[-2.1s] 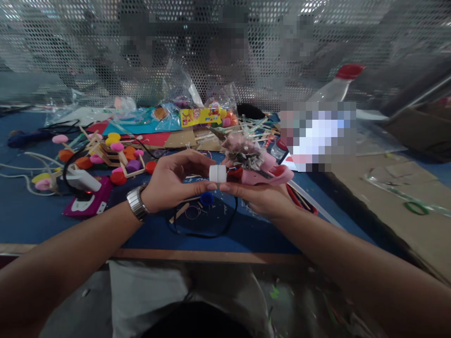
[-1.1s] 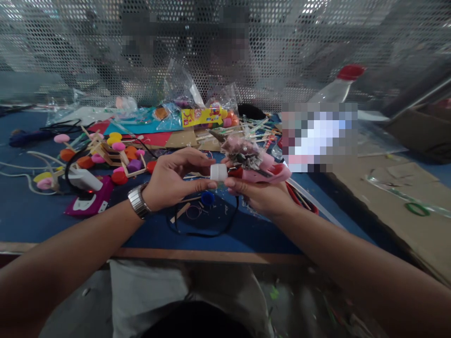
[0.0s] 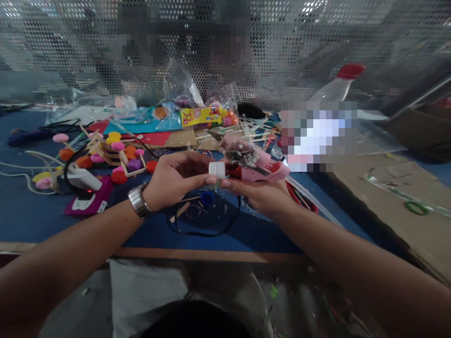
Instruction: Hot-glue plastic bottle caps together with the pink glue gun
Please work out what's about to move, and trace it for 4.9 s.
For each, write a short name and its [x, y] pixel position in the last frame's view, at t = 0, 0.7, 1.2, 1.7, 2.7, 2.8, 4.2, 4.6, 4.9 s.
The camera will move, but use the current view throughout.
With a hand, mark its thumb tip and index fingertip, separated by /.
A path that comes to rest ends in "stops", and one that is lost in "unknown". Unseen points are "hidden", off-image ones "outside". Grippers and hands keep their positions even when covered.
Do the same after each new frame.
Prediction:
pink hot glue gun: [252, 161] [252, 162] [253, 159] [250, 159] [245, 159] stops
left hand: [220, 184]/[215, 166] [219, 183]/[215, 165] [218, 182]/[218, 161] [218, 186]/[220, 161] [213, 168]/[213, 160] [211, 163]/[211, 160] [217, 183]/[213, 159] stops

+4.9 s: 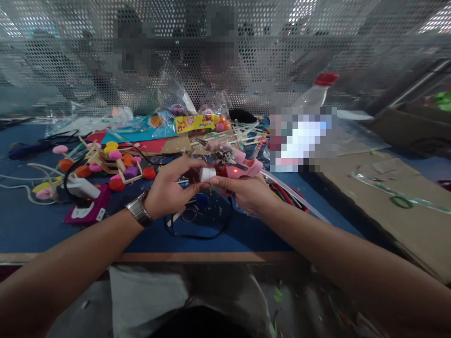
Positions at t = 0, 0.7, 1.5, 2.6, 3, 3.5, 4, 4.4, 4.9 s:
pink hot glue gun: [233, 161] [233, 163] [238, 158] [242, 158] [240, 157] [238, 159] [230, 163] stops
white plastic bottle cap: [204, 175] [205, 174] [202, 168] [202, 188] [202, 188] [199, 191] stops
white plastic bottle cap: [212, 175] [212, 174] [215, 167] [221, 163] [219, 164] [215, 168] [206, 173] [207, 174] [209, 178]
left hand: [211, 186]/[210, 169] [211, 185]/[210, 166] [208, 179]/[206, 160] [207, 191]/[205, 193] [203, 191]/[208, 182] [205, 188]/[208, 179] [209, 179]/[204, 166] [209, 180]/[208, 169] [215, 190]/[208, 172]
right hand: [207, 179]/[210, 169] [209, 177]/[213, 165] [216, 170]/[220, 161] [221, 164]/[228, 153] [218, 166]/[224, 156] [215, 172]/[221, 157] [206, 183]/[210, 167] [210, 174]/[215, 165] [206, 177]/[213, 166]

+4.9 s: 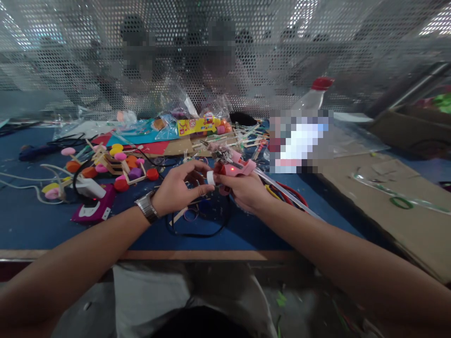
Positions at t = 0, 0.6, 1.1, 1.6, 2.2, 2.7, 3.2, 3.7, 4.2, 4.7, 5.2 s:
pink hot glue gun: [231, 163] [232, 163] [232, 162] [232, 164] [228, 167] [231, 165] [239, 156] [231, 163] stops
white plastic bottle cap: [211, 178] [210, 179] [213, 179] [214, 180] [217, 190] [220, 185] [223, 170] [211, 180] [210, 180] [207, 176] [211, 182]
left hand: [216, 189]/[210, 173] [214, 187]/[212, 173] [213, 186]/[210, 175] [212, 179]/[207, 175] [202, 163]/[195, 161] [199, 161]/[191, 162] [183, 160]/[183, 160] [214, 188]/[209, 176] [214, 190]/[211, 180] [212, 187]/[208, 175] [214, 192]/[213, 176]
right hand: [207, 177]/[215, 167] [208, 178]/[216, 165] [209, 178]/[216, 167] [210, 179]/[217, 168] [213, 188]/[213, 176] [216, 183]/[217, 170] [221, 169]/[228, 157] [209, 177]/[215, 168] stops

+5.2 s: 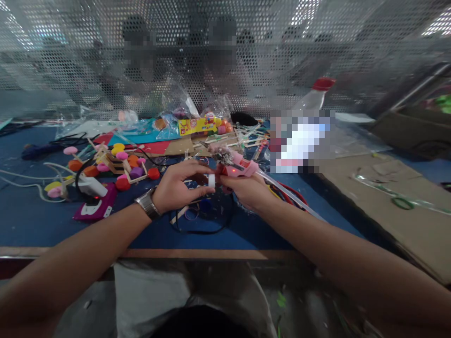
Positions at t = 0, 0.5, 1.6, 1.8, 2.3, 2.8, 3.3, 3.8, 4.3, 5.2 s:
pink hot glue gun: [234, 162] [234, 163] [235, 161] [235, 162] [239, 161] [241, 161] [246, 158] [255, 153] [239, 159] [236, 160]
white plastic bottle cap: [211, 181] [211, 180] [210, 178] [210, 178] [206, 174] [203, 167] [191, 155] [187, 152] [206, 172] [210, 176]
left hand: [215, 192]/[214, 175] [218, 192]/[210, 179] [215, 187]/[212, 176] [215, 187]/[211, 176] [211, 186]/[209, 170] [209, 178]/[204, 161] [196, 155]/[192, 150] [194, 155]/[188, 148] [212, 183]/[206, 166] [216, 187]/[211, 171]
right hand: [210, 176]/[215, 170] [209, 175]/[216, 170] [209, 172]/[216, 172] [210, 173]/[217, 173] [212, 172]/[218, 172] [213, 173]/[218, 172] [223, 168]/[224, 168] [228, 161]/[236, 159] [214, 169]/[219, 166] [209, 170]/[217, 171]

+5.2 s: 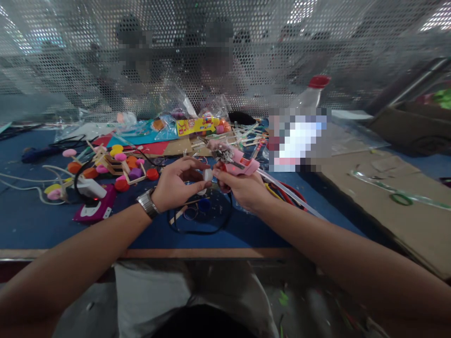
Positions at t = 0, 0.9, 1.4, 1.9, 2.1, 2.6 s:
white plastic bottle cap: [208, 176] [208, 175] [208, 175] [202, 171] [201, 169] [200, 166]
left hand: [214, 187]/[209, 171] [214, 188]/[205, 173] [213, 184]/[207, 171] [210, 180]/[201, 166] [209, 178]/[198, 164] [205, 175]/[196, 161]
right hand: [206, 170]/[215, 171] [207, 171]/[215, 170] [208, 170]/[216, 166] [211, 170]/[217, 166] [211, 171]/[217, 167] [217, 159]/[224, 159]

